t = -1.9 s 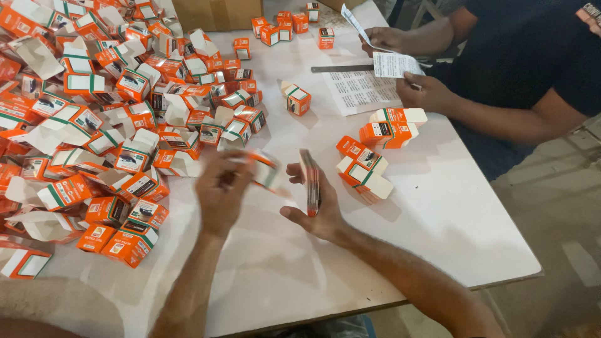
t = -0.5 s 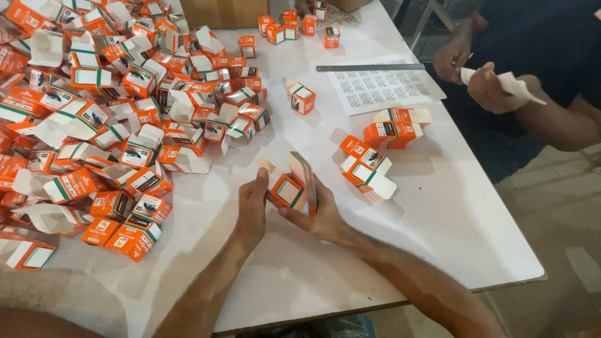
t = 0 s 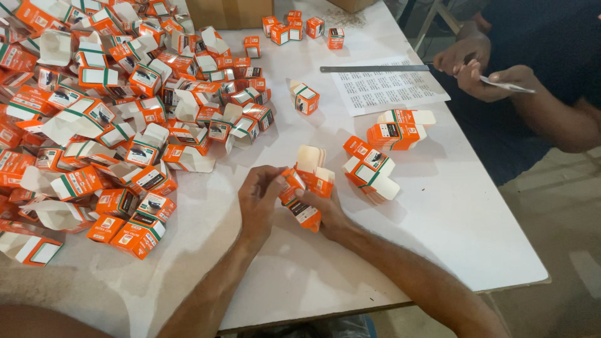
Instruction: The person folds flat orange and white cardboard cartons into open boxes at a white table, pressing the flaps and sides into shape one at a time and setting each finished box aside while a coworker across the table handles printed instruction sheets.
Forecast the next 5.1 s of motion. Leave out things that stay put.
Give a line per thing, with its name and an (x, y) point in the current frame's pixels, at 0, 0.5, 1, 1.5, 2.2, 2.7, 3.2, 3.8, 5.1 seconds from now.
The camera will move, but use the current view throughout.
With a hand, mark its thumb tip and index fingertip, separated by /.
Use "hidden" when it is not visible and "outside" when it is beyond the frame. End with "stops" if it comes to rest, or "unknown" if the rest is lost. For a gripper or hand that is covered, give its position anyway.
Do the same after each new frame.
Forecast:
stack of flat orange cartons: (317, 178) (320, 176) (317, 187) (321, 173) (315, 178) (326, 174) (337, 172) (330, 185) (330, 174)
orange and white carton: (299, 197) (303, 185) hidden hidden hidden hidden hidden hidden hidden
orange and white carton: hidden hidden (304, 190) (315, 196) (298, 191) (313, 198) (230, 124) hidden hidden
left hand: (277, 178)/(279, 172) (290, 178)/(287, 177) (284, 179)/(279, 152) (288, 181)/(285, 164) (279, 180)/(274, 163) (289, 177)/(295, 174) (246, 156)/(226, 135) (310, 189)/(306, 181) (293, 173)/(295, 171)
right hand: (298, 191)/(293, 177) (294, 198)/(301, 170) (306, 188)/(293, 175) (315, 186)/(297, 177) (293, 206)/(296, 178) (313, 184)/(305, 170) (310, 194)/(319, 158) (320, 185)/(307, 176) (315, 189)/(310, 172)

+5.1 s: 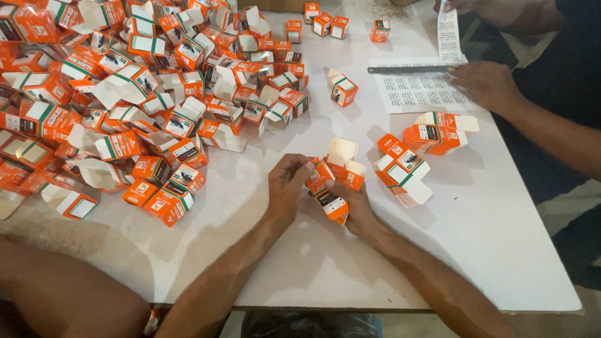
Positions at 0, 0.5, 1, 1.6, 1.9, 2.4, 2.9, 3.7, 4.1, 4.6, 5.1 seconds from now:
stack of flat orange cartons: (347, 171) (348, 174) (345, 185) (350, 170) (347, 173) (352, 170) (354, 172) (348, 185) (350, 171) (346, 179) (353, 173)
orange and white carton: (327, 191) (322, 174) (262, 161) (262, 161) (288, 156) (272, 155) stops
orange and white carton: hidden hidden (334, 195) (334, 191) (328, 185) (333, 193) (333, 195) hidden hidden hidden hidden
orange and white carton: hidden hidden hidden hidden hidden hidden hidden (338, 193) (338, 194) (327, 184) (332, 193)
left hand: (310, 165)/(312, 163) (310, 163)/(302, 157) (322, 180)/(327, 159) (318, 173)/(315, 151) (313, 164)/(320, 188) (319, 172)/(319, 166) (322, 170)/(324, 171) (325, 184)/(330, 168) (318, 172)/(321, 152) (315, 166)/(316, 182) (317, 170)/(320, 165)
right hand: (329, 183)/(327, 166) (317, 197)/(332, 159) (333, 181)/(323, 171) (329, 183)/(327, 170) (319, 194)/(323, 171) (334, 181)/(333, 160) (332, 183)/(338, 158) (333, 188)/(324, 176) (336, 183)/(328, 170) (319, 200)/(330, 162) (333, 183)/(333, 161)

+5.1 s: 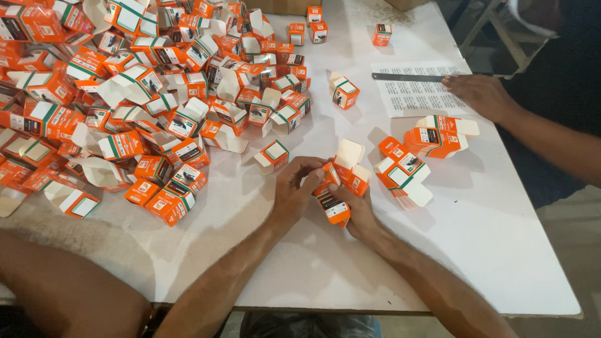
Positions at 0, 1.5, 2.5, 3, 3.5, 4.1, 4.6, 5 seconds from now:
stack of flat orange cartons: (352, 176) (347, 181) (346, 177) (337, 177) (344, 177) (339, 178) (344, 187) (351, 174)
orange and white carton: hidden (335, 190) (331, 198) (318, 188) (327, 196) (324, 180) hidden hidden
left hand: (316, 172)/(320, 167) (320, 177)/(320, 149) (319, 175)/(320, 171) (305, 165)/(309, 179) (311, 173)/(314, 168) (316, 172)/(309, 173) (321, 181)/(321, 153) (314, 174)/(312, 170)
right hand: (332, 185)/(333, 163) (345, 183)/(326, 163) (331, 180)/(324, 177) (314, 201)/(317, 175) (327, 184)/(319, 177) (319, 196)/(333, 161) (335, 181)/(321, 172) (342, 179)/(325, 175)

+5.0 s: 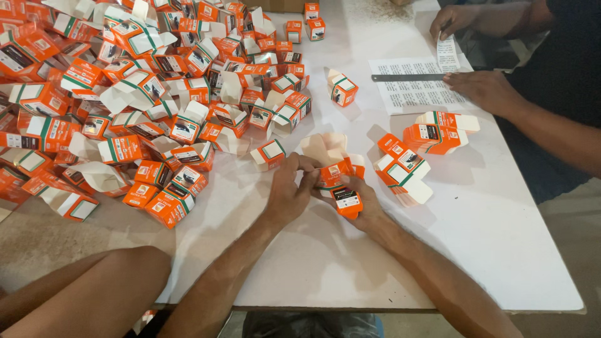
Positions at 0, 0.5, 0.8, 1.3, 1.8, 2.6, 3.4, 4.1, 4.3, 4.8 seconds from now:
stack of flat orange cartons: (353, 171) (347, 174) (349, 179) (335, 179) (343, 176) (337, 177) (349, 171) (349, 173) stops
orange and white carton: (340, 186) (333, 194) (327, 188) (319, 187) (325, 195) (140, 33) (176, 86) stops
left hand: (315, 172)/(314, 168) (322, 172)/(321, 178) (310, 168)/(311, 176) (303, 174)/(299, 155) (310, 169)/(314, 166) (287, 162)/(282, 128) (315, 172)/(309, 155) (311, 171)/(314, 166) (307, 166)/(309, 165) (322, 173)/(314, 174)
right hand: (343, 177)/(327, 172) (335, 176)/(327, 173) (356, 165)/(333, 168) (314, 202)/(318, 174) (326, 186)/(320, 181) (327, 183)/(321, 164) (329, 181)/(325, 172) (328, 183)/(327, 174) (325, 186)/(323, 176) (318, 193)/(329, 166)

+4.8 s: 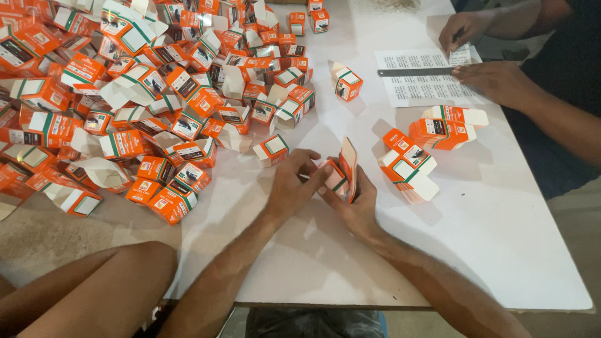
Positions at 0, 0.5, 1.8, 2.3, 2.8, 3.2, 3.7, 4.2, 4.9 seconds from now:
stack of flat orange cartons: (349, 170) (345, 186) (345, 170) (350, 166) hidden hidden hidden hidden hidden
orange and white carton: (333, 177) (21, 22) hidden hidden hidden hidden hidden hidden hidden
orange and white carton: hidden (335, 189) (329, 188) (337, 191) (229, 60) hidden hidden hidden hidden
orange and white carton: hidden hidden hidden hidden (350, 172) (340, 192) (332, 198) (328, 180) (328, 191)
left hand: (327, 169)/(319, 170) (326, 177)/(325, 145) (313, 162)/(310, 146) (318, 165)/(328, 166) (266, 143)/(250, 121) (328, 180)/(332, 161) (319, 170)/(321, 146) (310, 159)/(322, 176) (315, 164)/(321, 164)
right hand: (323, 189)/(334, 161) (338, 173)/(331, 172) (322, 187)/(323, 170) (338, 171)/(328, 171) (318, 194)/(346, 146) (338, 178)/(337, 176) (328, 180)/(317, 167) (318, 192)/(327, 161) (331, 176)/(327, 158)

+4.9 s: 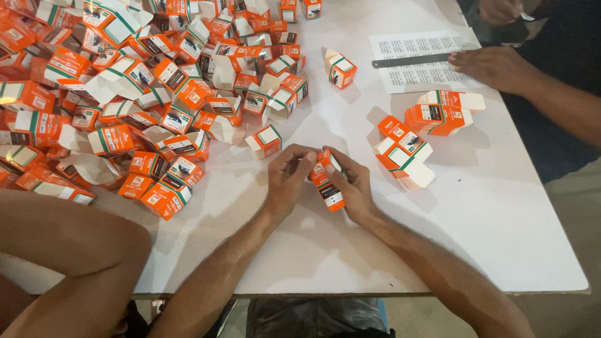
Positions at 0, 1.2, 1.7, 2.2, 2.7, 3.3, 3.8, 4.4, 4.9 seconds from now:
bundle of flat orange cartons: (404, 151) (370, 144) (343, 151) (354, 149) (403, 122) (390, 122) (396, 147) stops
stack of flat orange cartons: hidden hidden hidden (325, 146) (336, 146) (289, 124) (333, 147) (341, 149) (338, 164)
left hand: (312, 155)/(318, 154) (326, 164)/(313, 139) (347, 190)/(325, 140) (326, 162)/(309, 133) (317, 164)/(319, 157) (291, 143)/(278, 126) (333, 178)/(323, 144) (327, 178)/(335, 172) (321, 167)/(319, 159)
right hand: (329, 167)/(324, 149) (366, 143)/(362, 119) (339, 174)/(337, 134) (338, 162)/(354, 130) (376, 132)/(409, 96) (368, 144)/(388, 118) (321, 185)/(342, 129) (330, 157)/(331, 157) (322, 179)/(317, 158)

